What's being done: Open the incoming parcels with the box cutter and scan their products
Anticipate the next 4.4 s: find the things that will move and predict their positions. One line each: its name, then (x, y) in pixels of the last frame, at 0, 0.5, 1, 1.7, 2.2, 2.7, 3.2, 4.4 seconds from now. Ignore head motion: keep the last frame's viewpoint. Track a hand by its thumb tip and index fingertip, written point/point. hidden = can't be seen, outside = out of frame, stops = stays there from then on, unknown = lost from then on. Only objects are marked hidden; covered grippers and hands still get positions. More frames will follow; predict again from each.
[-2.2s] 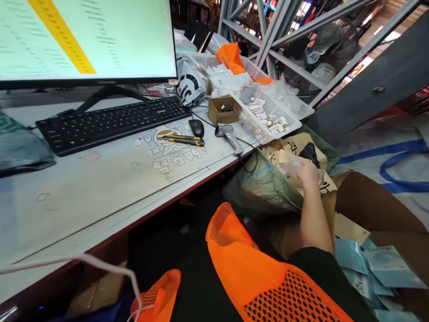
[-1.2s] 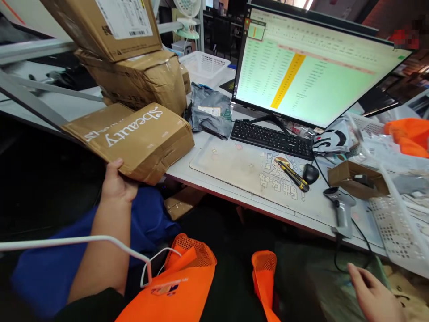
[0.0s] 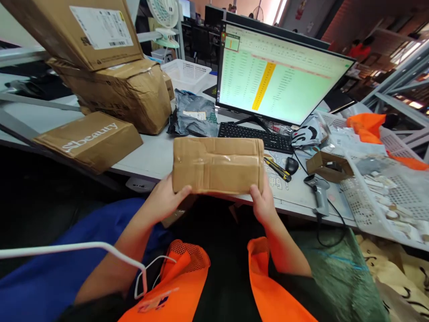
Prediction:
brown Sbeauty cardboard parcel: (219, 165) (224, 162) (238, 165) (240, 162) (234, 154) (221, 153) (214, 157) (216, 156)
grey barcode scanner: (319, 191) (318, 187) (309, 209) (263, 240) (318, 199) (323, 193) stops
yellow and black box cutter: (278, 169) (278, 169) (278, 169) (278, 169) (278, 169) (278, 169) (278, 169) (238, 192)
left hand: (189, 186)/(186, 171) (200, 161)/(200, 149) (229, 194)/(220, 175) (227, 191)/(223, 171) (215, 159)/(210, 146) (200, 154)/(198, 143) (184, 140)/(185, 138) (219, 179)/(225, 172)
right hand: (249, 187)/(257, 162) (317, 194)/(326, 195) (293, 216)/(295, 212) (258, 251)/(261, 241) (310, 200)/(313, 204) (292, 167)/(292, 166) (269, 146)/(274, 145) (242, 204)/(239, 186)

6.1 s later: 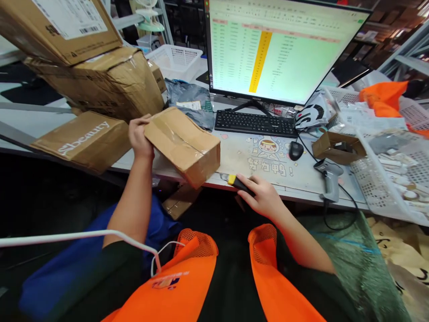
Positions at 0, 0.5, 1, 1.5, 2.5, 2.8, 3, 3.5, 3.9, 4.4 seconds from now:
brown Sbeauty cardboard parcel: (182, 145) (180, 141) (181, 142) (181, 141) (212, 156) (209, 155) (214, 155) (218, 160) (214, 157) (213, 161)
yellow and black box cutter: (238, 183) (210, 168) (242, 143) (214, 168) (241, 163) (228, 156) (282, 145) (281, 147) stops
left hand: (138, 121)/(148, 122) (188, 164)/(188, 154) (187, 164)/(189, 157) (186, 161)/(190, 155) (197, 179)/(188, 159) (201, 180)/(193, 161) (198, 181)/(192, 162) (230, 147)/(235, 124) (231, 139)/(238, 132) (218, 119)/(213, 122)
right hand: (240, 191)/(236, 175) (218, 178)/(214, 161) (245, 151)/(246, 139) (219, 177)/(216, 161) (247, 173)/(244, 157) (238, 162)/(237, 152) (281, 151)/(284, 143) (259, 145)/(257, 139) (247, 145)/(247, 134) (264, 185)/(255, 177)

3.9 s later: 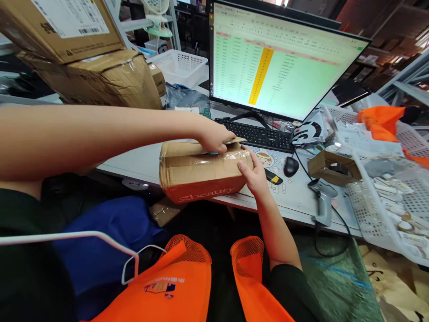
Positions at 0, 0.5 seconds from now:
left hand: (223, 152)/(232, 145) (214, 129)/(208, 131)
right hand: (238, 161)/(240, 148) (251, 208)/(243, 197)

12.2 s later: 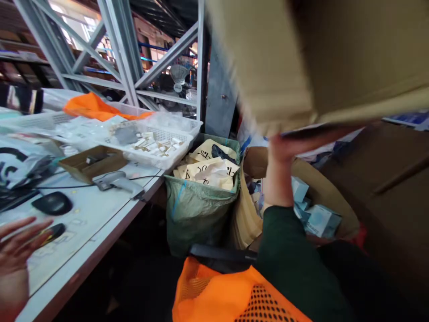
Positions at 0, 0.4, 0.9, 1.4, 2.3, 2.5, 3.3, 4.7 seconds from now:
grey barcode scanner: (117, 183) (117, 183) (117, 183) (117, 183) (117, 183) (117, 183) (117, 183) (64, 260)
white and teal Sbeauty product box: hidden hidden hidden outside outside outside (55, 244) outside

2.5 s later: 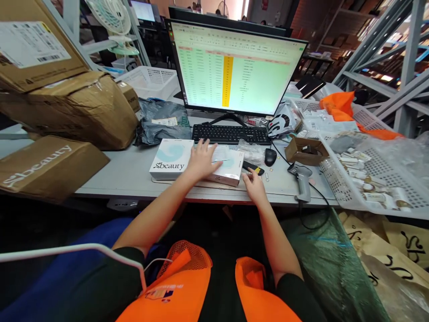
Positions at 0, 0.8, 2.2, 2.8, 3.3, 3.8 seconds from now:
grey barcode scanner: (302, 180) (302, 180) (261, 196) (263, 197) (279, 197) (299, 179)
white and teal Sbeauty product box: (225, 166) (260, 178) (241, 174) stops
white printed sachets: (216, 154) (217, 139) (225, 156) (226, 157) (227, 150) (219, 146)
left hand: (221, 162)/(217, 147) (212, 145)/(211, 138) (232, 168)/(226, 162) (234, 168)/(229, 162) (223, 156)/(221, 151) (219, 153)/(216, 149)
right hand: (242, 174)/(246, 169) (278, 193)/(289, 187) (256, 210)/(254, 197) (256, 210)/(253, 201) (269, 206)/(270, 200) (298, 174)/(299, 180)

